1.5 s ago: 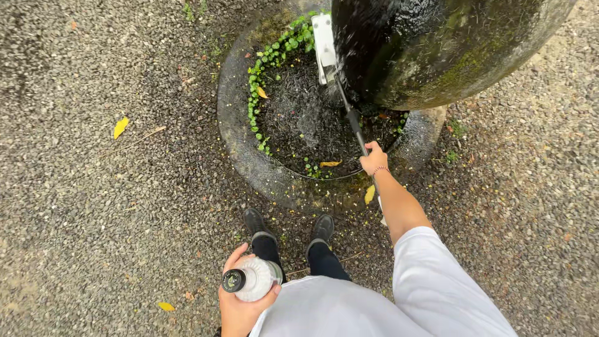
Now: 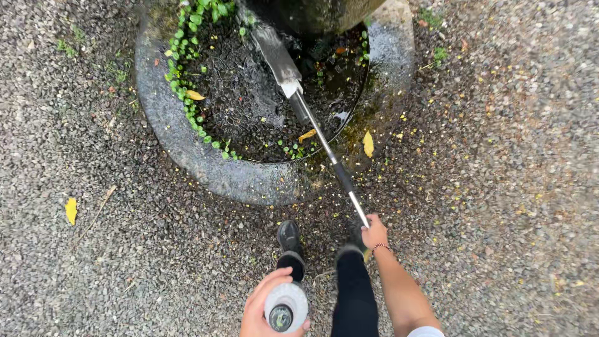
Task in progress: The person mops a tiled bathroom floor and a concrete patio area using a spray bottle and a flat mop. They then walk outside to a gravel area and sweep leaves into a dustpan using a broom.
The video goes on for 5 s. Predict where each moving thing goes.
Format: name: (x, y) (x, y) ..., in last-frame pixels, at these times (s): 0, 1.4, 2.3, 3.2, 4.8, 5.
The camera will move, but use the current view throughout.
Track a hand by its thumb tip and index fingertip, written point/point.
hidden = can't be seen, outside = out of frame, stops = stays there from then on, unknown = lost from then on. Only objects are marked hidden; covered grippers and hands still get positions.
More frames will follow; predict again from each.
flat mop with metal handle: (314, 124) (325, 138) (337, 140) (337, 140) hidden hidden
clear bottle with black cap: (285, 307) (312, 293) outside outside hidden hidden
left hand: (303, 322)/(289, 284) (303, 295)/(303, 290) outside/(456, 330) outside unknown
right hand: (364, 224)/(369, 212) (353, 205)/(361, 196) (439, 311)/(441, 298) outside unknown

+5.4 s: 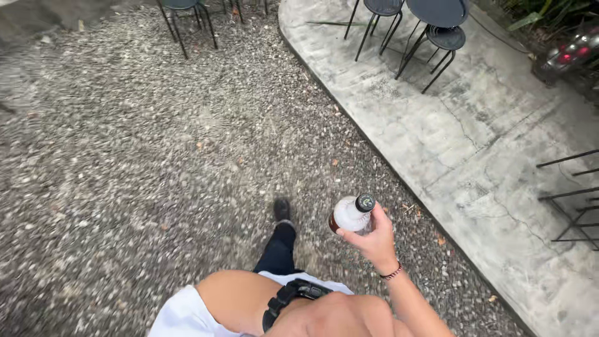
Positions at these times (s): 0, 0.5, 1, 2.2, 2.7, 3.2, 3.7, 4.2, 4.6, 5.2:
clear bottle with black cap: (351, 214) (355, 71) outside outside outside outside outside outside outside outside
right hand: (340, 232)/(354, 205) (345, 76)/(359, 66) outside outside outside outside outside outside outside outside

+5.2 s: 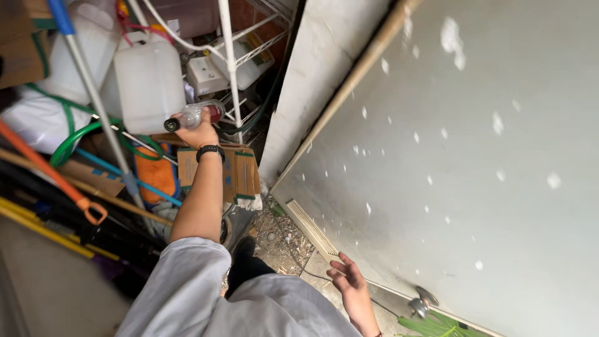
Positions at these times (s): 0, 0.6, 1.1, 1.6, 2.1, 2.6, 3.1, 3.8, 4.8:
clear bottle with black cap: (195, 116) (212, 111) hidden hidden hidden hidden hidden hidden hidden
left hand: (207, 106)/(180, 109) (200, 119)/(203, 121) outside/(385, 330) unknown
right hand: (336, 274)/(341, 255) (324, 276)/(332, 261) outside outside outside outside outside outside outside

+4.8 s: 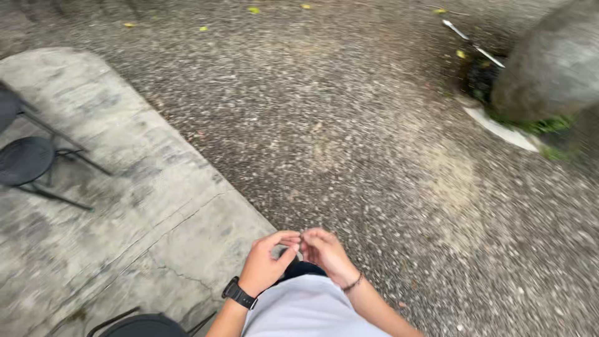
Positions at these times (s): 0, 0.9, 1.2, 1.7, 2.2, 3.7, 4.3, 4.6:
left hand: (296, 246)/(297, 232) (71, 50)/(71, 46) (29, 6)/(29, 5) outside outside outside outside outside
right hand: (309, 235)/(304, 237) (134, 62)/(133, 67) (70, 1)/(71, 7) outside outside outside outside outside

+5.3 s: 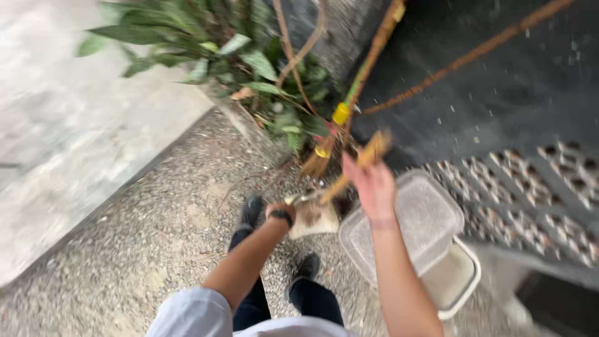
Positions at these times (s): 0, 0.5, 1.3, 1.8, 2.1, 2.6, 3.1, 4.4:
cream dustpan with long handle: (314, 216) (278, 226) (102, 323) (25, 325) outside outside outside outside
stick broom with wooden handle: (348, 176) (330, 235) (205, 223) (137, 210) (41, 225) outside outside outside
left hand: (289, 216)/(287, 216) (241, 308)/(241, 298) outside outside outside outside outside outside
right hand: (373, 161)/(364, 151) (303, 309)/(303, 307) (121, 328)/(129, 325) outside/(12, 285) outside outside outside outside

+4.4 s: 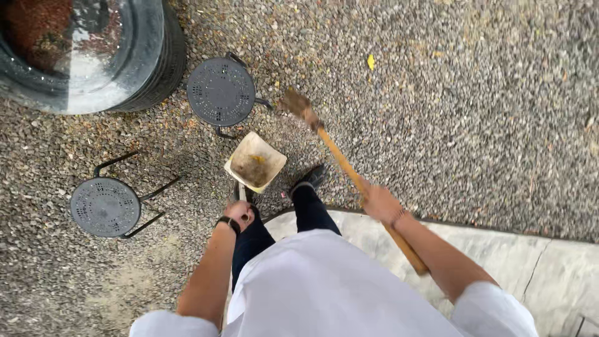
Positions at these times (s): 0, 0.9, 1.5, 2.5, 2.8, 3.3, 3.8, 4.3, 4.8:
cream dustpan with long handle: (256, 162) (299, 152) (363, 50) outside outside outside outside outside outside
stick broom with wooden handle: (351, 173) (405, 200) (445, 129) (454, 45) (436, 29) (412, 30) (406, 16) outside outside
small golden yellow leaf: (259, 159) (279, 161) (322, 69) (315, 31) (319, 31) (311, 29) (308, 29) (320, 10) outside
narrow bright yellow leaf: (371, 62) (371, 62) (371, 62) (371, 62) (366, 47) (352, 42) (336, 51) (325, 34) outside
left hand: (251, 203)/(247, 203) (278, 205)/(276, 207) (334, 86)/(336, 82) (339, 11)/(336, 19) (334, 1)/(326, 6) outside outside outside outside
right hand: (364, 201)/(361, 179) (410, 229)/(411, 203) (435, 145)/(441, 135) (457, 60)/(450, 65) (450, 41)/(439, 44) (412, 35)/(405, 35) (407, 20)/(406, 26) outside outside

